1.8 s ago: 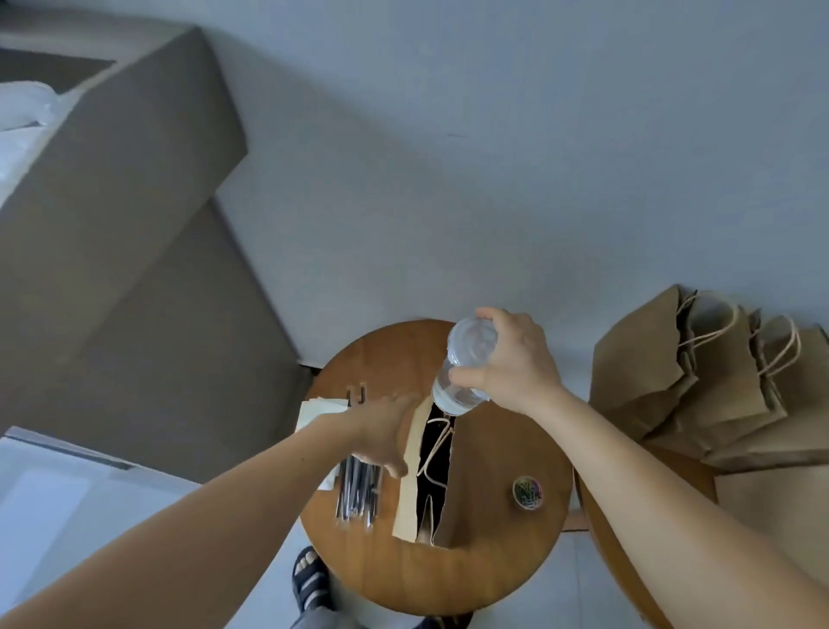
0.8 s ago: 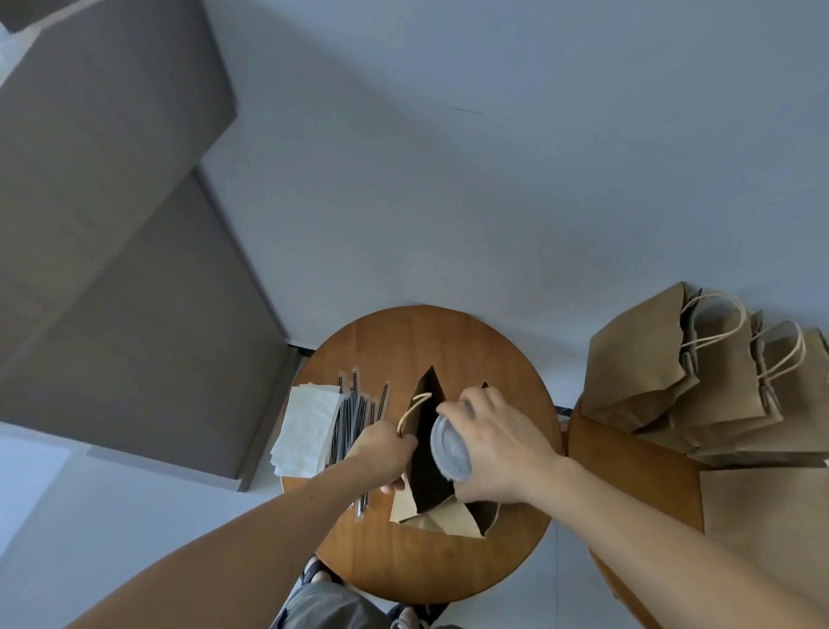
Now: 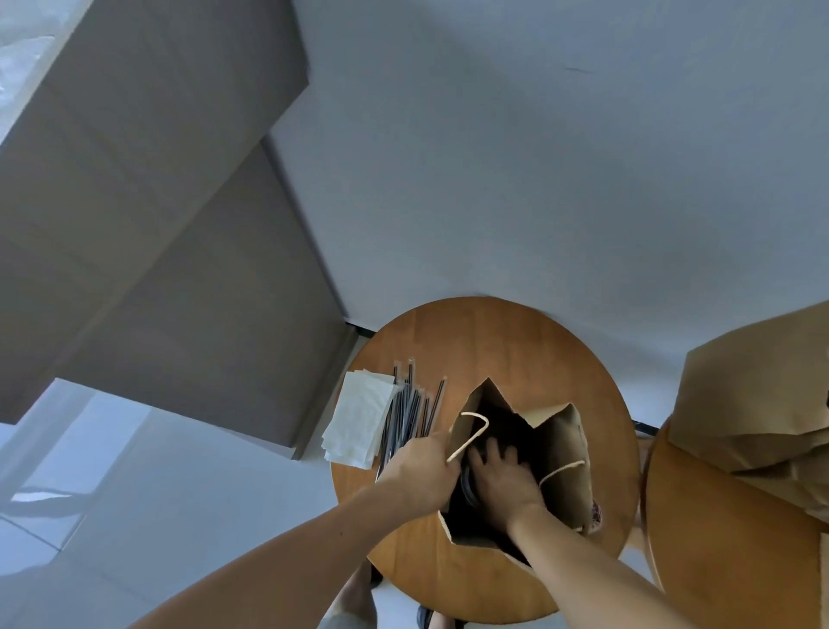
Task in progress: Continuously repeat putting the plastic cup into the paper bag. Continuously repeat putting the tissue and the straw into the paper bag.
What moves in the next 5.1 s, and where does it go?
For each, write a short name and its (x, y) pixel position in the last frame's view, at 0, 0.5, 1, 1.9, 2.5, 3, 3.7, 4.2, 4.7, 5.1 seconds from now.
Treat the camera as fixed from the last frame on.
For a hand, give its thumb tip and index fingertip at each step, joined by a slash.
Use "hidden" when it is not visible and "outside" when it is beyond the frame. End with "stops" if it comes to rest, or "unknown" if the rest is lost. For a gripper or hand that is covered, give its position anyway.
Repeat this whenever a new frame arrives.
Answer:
clear lidded plastic cup: (471, 482) (478, 467) (499, 495) stops
brown paper bag: (521, 473) (531, 472) (496, 465) stops
white tissue: (359, 418) (359, 418) (359, 418) (359, 418) (354, 411) (354, 410) (361, 410) (370, 405) (367, 398) (383, 336)
wrapped black straw: hidden hidden hidden (409, 387) (409, 387) (409, 387) (409, 387) (425, 420) (424, 405) (381, 350)
left hand: (453, 451)/(453, 459) (462, 465)/(455, 476) (417, 425)/(427, 399) (329, 410)/(334, 401) (331, 405)/(336, 396) (332, 406)/(337, 397) (349, 391)/(342, 382) (371, 391)/(370, 395) (362, 383)/(368, 388) (391, 337)/(391, 337)
right hand: (481, 495)/(477, 448) (490, 499)/(494, 456) (480, 370)/(492, 354) (370, 405)/(381, 421) (380, 414)/(380, 429) (385, 404)/(383, 416) (381, 402)/(388, 392) (429, 434)/(443, 431) (423, 427)/(421, 423) (383, 384)/(385, 380)

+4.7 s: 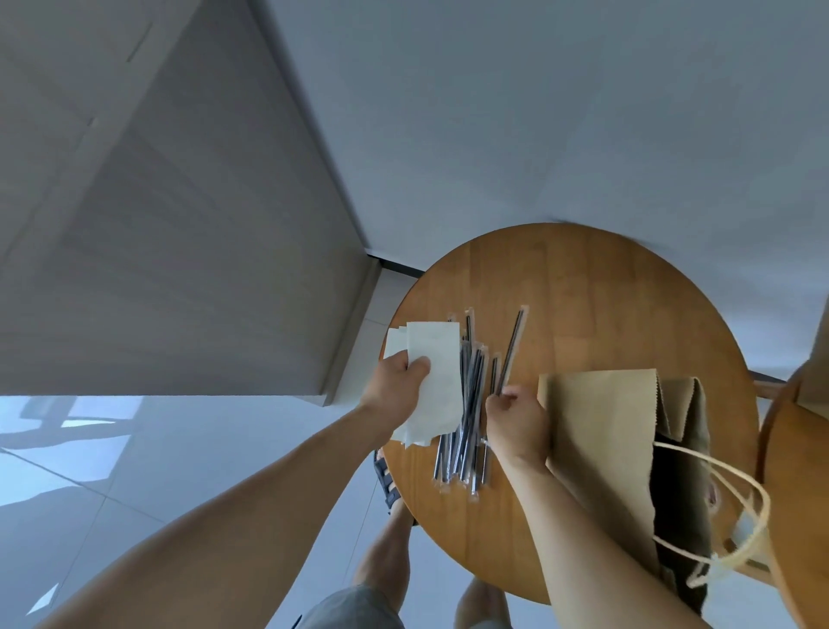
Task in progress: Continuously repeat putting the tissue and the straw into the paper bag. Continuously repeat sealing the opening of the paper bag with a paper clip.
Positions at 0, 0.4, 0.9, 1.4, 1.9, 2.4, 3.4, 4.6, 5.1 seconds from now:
brown paper bag: (628, 467) (628, 467) (628, 467) (628, 467) (616, 502) (633, 508) (630, 501) (629, 471) (658, 477)
white tissue: (434, 377) (480, 311) (688, 312) outside (723, 340) (655, 463) hidden hidden hidden
wrapped black straw: (504, 379) (486, 339) (668, 364) outside (742, 342) hidden hidden hidden hidden
left hand: (422, 355)/(430, 361) (485, 307)/(485, 307) (641, 306)/(641, 296) (711, 346)/(706, 288) (613, 469)/(593, 500) (587, 459)/(592, 500) (573, 461)/(569, 482) (692, 559)/(682, 564) (664, 453)/(673, 478)
right hand: (498, 400)/(494, 394) (473, 375)/(478, 371) (619, 351)/(633, 318) outside (710, 359)/(701, 331) (639, 493)/(638, 492) (631, 488)/(630, 450) (714, 514)/(681, 456) (748, 440)/(744, 440)

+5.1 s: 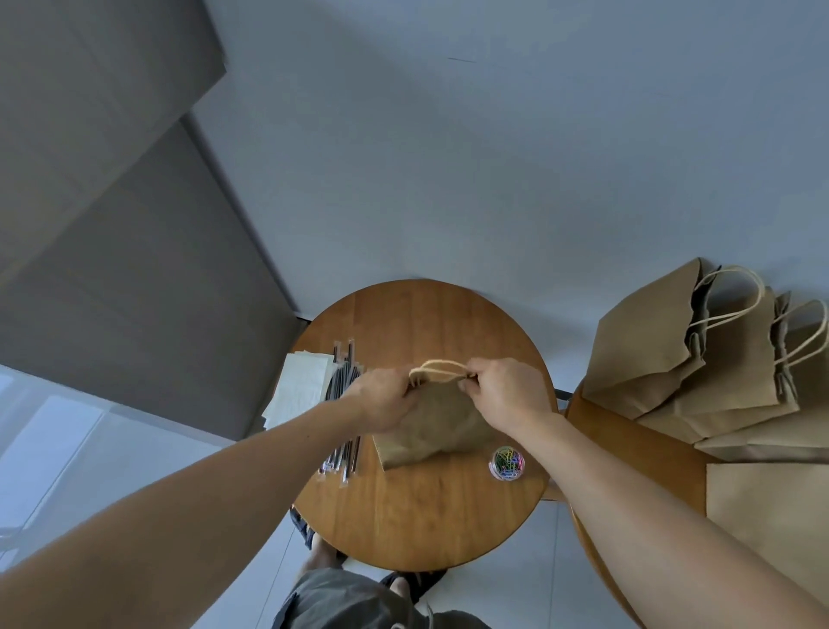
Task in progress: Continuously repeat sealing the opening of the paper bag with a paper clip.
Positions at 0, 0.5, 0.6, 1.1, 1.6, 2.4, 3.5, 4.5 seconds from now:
brown paper bag: (438, 421) (453, 407) (454, 405) (459, 402) (460, 405) (445, 416) (429, 420) (429, 420)
yellow paper clip: hidden hidden hidden hidden (506, 457) (464, 406) (446, 378) (438, 373)
left hand: (416, 388)/(415, 397) (425, 374)/(427, 380) stops
right hand: (460, 375)/(464, 379) (522, 437)/(517, 439) (516, 451)/(513, 457) (514, 455)/(512, 462) (507, 467)/(513, 470) (469, 404)/(458, 394) (451, 381)/(461, 386) (444, 372)/(436, 357)

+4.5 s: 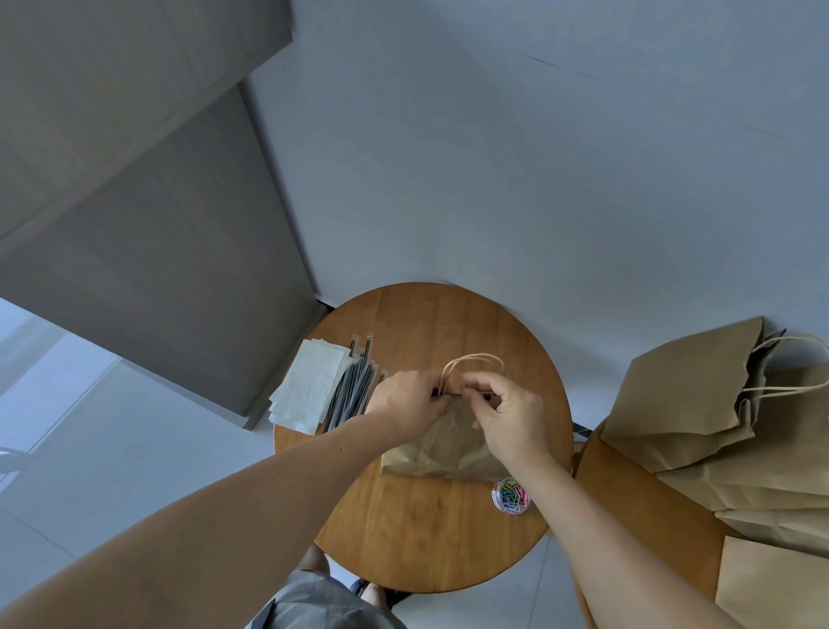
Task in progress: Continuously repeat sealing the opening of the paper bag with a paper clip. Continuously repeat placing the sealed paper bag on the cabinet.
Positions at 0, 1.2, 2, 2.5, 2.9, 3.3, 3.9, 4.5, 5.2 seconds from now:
brown paper bag: (443, 441) (447, 437) (452, 443) (459, 439) (452, 444) (443, 419) (126, 390) hidden outside
yellow paper clip: (461, 393) (460, 390) (456, 405) (461, 407) (459, 416) (448, 376) outside hidden outside
left hand: (446, 393)/(447, 396) (447, 389)/(456, 391) (448, 398)/(442, 403) (401, 422)/(402, 367) (384, 417)/(390, 426) (363, 388)/(373, 396) outside unknown
right hand: (467, 393)/(462, 376) (467, 390)/(463, 381) (460, 400)/(464, 394) (515, 407)/(532, 383) (515, 426)/(515, 418) (521, 394)/(517, 398) (283, 281)/(320, 273) unknown

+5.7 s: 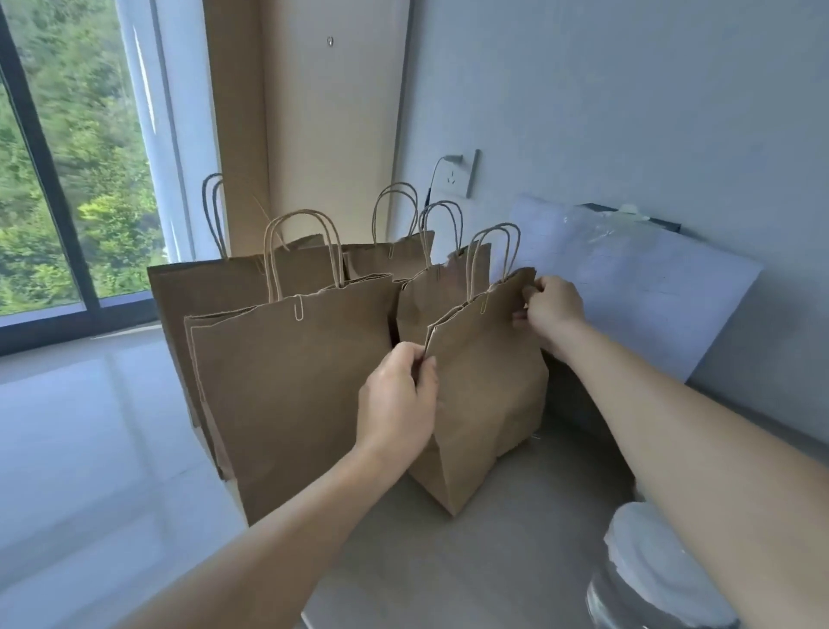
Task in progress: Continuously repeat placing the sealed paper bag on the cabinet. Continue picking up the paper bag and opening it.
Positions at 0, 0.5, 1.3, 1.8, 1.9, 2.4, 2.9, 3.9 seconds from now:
brown paper bag: (482, 389) (504, 383) (491, 362) stops
yellow paper clip: (484, 302) (505, 302) (519, 311) hidden hidden hidden hidden hidden
left hand: (427, 360)/(431, 376) (454, 350)/(459, 355) (626, 440)/(592, 378) unknown
right hand: (532, 290)/(522, 294) (544, 294)/(538, 290) (630, 428)/(645, 380) unknown

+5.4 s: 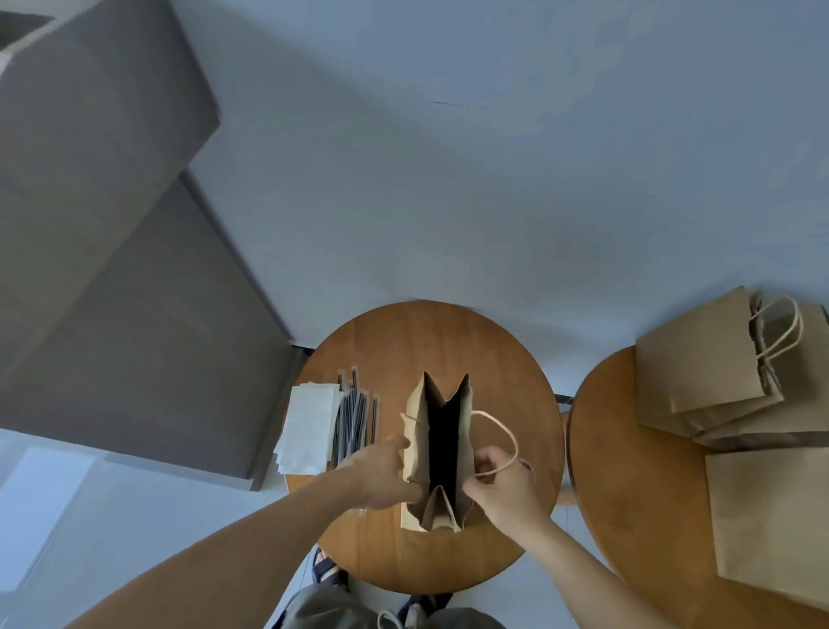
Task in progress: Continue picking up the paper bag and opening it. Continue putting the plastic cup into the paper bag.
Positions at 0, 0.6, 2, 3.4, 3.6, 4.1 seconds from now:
brown paper bag: (437, 454) (430, 458) (308, 438) stops
clear lidded plastic cup: outside outside outside outside outside (436, 215)
left hand: (423, 492)/(409, 444) (370, 442)/(366, 436) (240, 180)/(228, 120) outside outside (360, 290)/(372, 223)
right hand: (460, 483)/(463, 473) (492, 470)/(505, 471) (300, 195)/(313, 172) outside outside (402, 227)/(440, 124)

